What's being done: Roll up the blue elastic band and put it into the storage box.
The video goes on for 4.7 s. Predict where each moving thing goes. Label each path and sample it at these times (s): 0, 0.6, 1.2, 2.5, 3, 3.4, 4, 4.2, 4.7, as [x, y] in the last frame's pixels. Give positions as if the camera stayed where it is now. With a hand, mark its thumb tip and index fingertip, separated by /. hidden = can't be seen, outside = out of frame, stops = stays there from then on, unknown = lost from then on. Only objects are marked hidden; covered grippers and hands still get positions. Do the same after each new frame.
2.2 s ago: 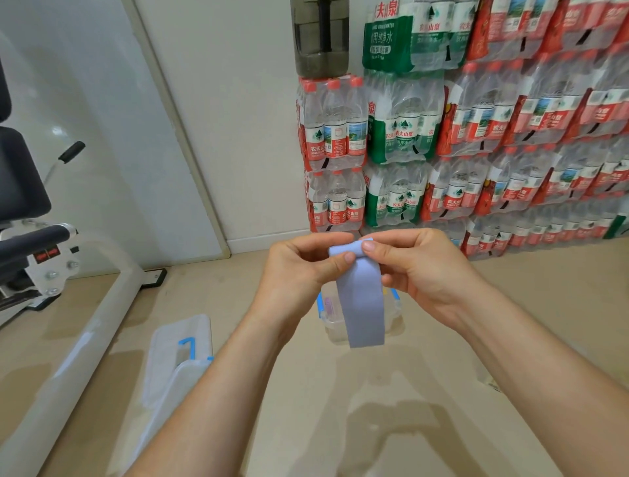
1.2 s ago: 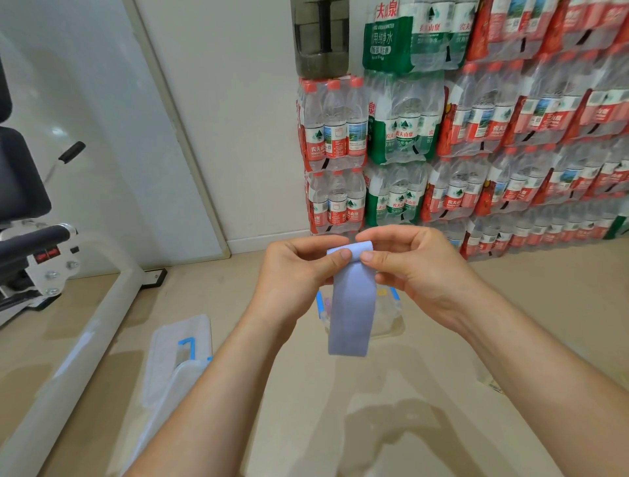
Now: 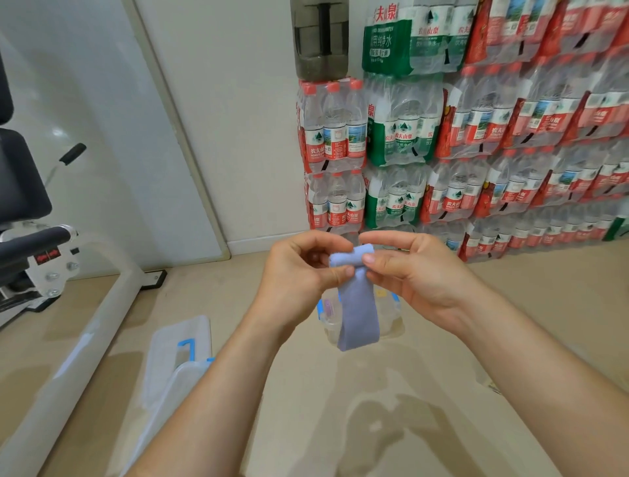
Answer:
blue elastic band: [357, 293] [377, 339] [358, 302] [362, 287] [350, 282] [352, 282] [358, 288] stops
left hand: [354, 274]/[355, 248] [374, 356]/[385, 301] [358, 270]/[362, 257] [349, 263]/[347, 252] [347, 253]/[349, 251] [351, 264]/[346, 250] [352, 268]/[351, 251] [350, 269]/[346, 253] [349, 278]/[347, 257]
right hand: [363, 260]/[357, 241] [368, 307]/[343, 291] [368, 275]/[361, 257] [365, 265]/[356, 255] [360, 246]/[346, 252] [364, 261]/[354, 250] [365, 266]/[355, 249] [361, 265]/[348, 247] [357, 257]/[350, 246]

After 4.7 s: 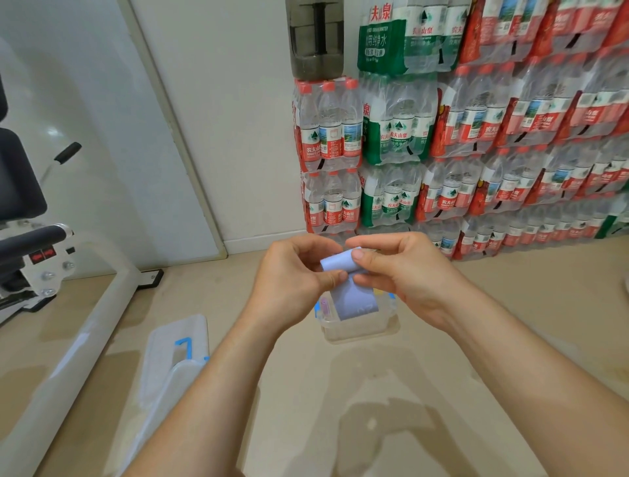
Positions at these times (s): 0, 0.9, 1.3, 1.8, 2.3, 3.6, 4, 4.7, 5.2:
blue elastic band: [351, 285] [351, 274] [345, 274] [352, 272] [354, 268] [363, 252] [356, 256] [371, 294] [355, 270]
left hand: [343, 274]/[341, 254] [339, 244]/[338, 244] [345, 256]/[338, 240] [345, 241]/[348, 248] [346, 257]/[343, 246] [358, 255]/[355, 250] [350, 255]/[337, 249] [399, 324]/[408, 240] [386, 274]/[384, 236]
right hand: [350, 254]/[344, 243] [352, 274]/[341, 248] [348, 261]/[335, 251] [353, 255]/[345, 242] [356, 255]/[347, 249] [367, 250]/[356, 238] [354, 229]/[338, 248] [367, 283]/[339, 272] [343, 260]/[332, 251]

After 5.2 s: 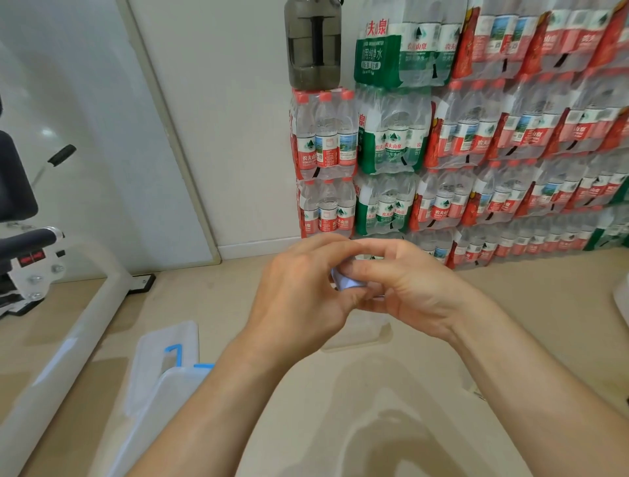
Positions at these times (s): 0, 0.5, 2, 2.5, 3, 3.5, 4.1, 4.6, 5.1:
blue elastic band: [346, 280] [352, 271] [124, 402] [208, 395] [262, 371] [235, 363] [222, 391] [216, 377] [229, 401]
clear storage box with blue latches: [167, 408] [167, 408] [167, 408] [157, 445] [242, 419] [260, 394] stops
left hand: [376, 285]/[375, 248] [364, 279]/[363, 243] [131, 426]/[131, 397] outside/[102, 475] [196, 407]/[206, 395] [226, 361]/[232, 345] [226, 392]/[221, 383] [221, 384]/[209, 383] [199, 395]/[202, 385]
right hand: [335, 271]/[324, 261] [349, 286]/[337, 246] [135, 399]/[110, 393] [215, 397]/[208, 393] [266, 373]/[260, 371] [236, 362]/[231, 351] [222, 384]/[228, 386] [219, 378]/[217, 364] [236, 398]/[232, 403]

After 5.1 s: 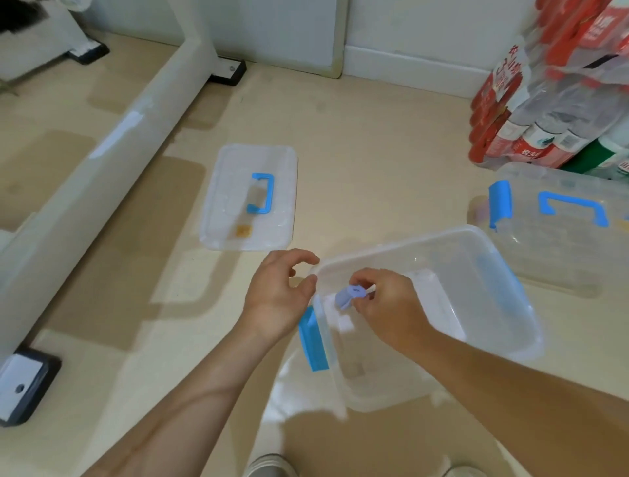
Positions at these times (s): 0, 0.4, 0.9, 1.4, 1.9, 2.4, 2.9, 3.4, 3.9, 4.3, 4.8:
blue elastic band: [351, 295] [335, 300] [329, 307] [333, 297] [335, 306] [336, 306] [336, 306] [336, 306] hidden hidden hidden
clear box lid with blue handle: [250, 197] [250, 197] [250, 197] [250, 197] [250, 197] [250, 197] [250, 197] [241, 187] [410, 235] [425, 313] [422, 311]
left hand: [314, 272]/[321, 259] [313, 278]/[322, 262] [320, 285]/[332, 266] [311, 277]/[320, 254] [302, 272]/[309, 249] [281, 268]/[293, 248] [220, 255]/[213, 232] [203, 223]/[201, 221] [279, 196]/[277, 165] [336, 327]/[334, 282] [332, 304]/[353, 289]
right hand: [363, 296]/[357, 301] [336, 302]/[337, 301] [326, 291]/[335, 304] [333, 286]/[341, 301] [346, 292]/[355, 300] [358, 283]/[370, 297] [280, 191]/[285, 193] [274, 197]/[278, 198] [522, 164]/[499, 168] [523, 287]/[506, 292] [512, 286]/[507, 296]

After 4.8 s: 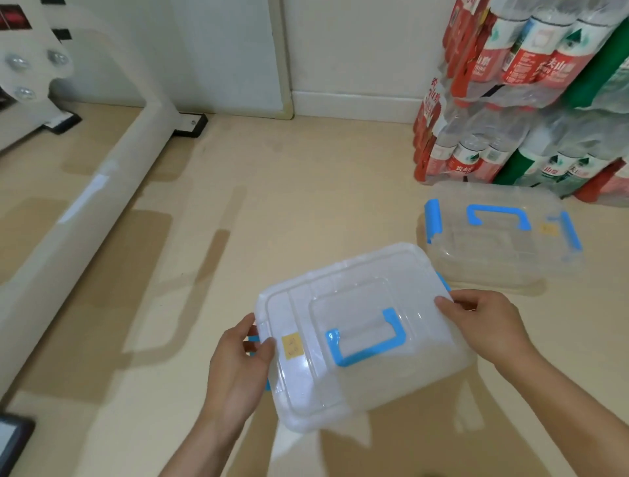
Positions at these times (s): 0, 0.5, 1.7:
clear storage box with blue latches: [366, 349] [362, 344] [360, 338]
left hand: [271, 337]/[284, 322] [264, 319]/[265, 316] [264, 343]/[258, 354]
right hand: [439, 299]/[437, 308] [435, 302]/[452, 326] [442, 307]/[456, 325]

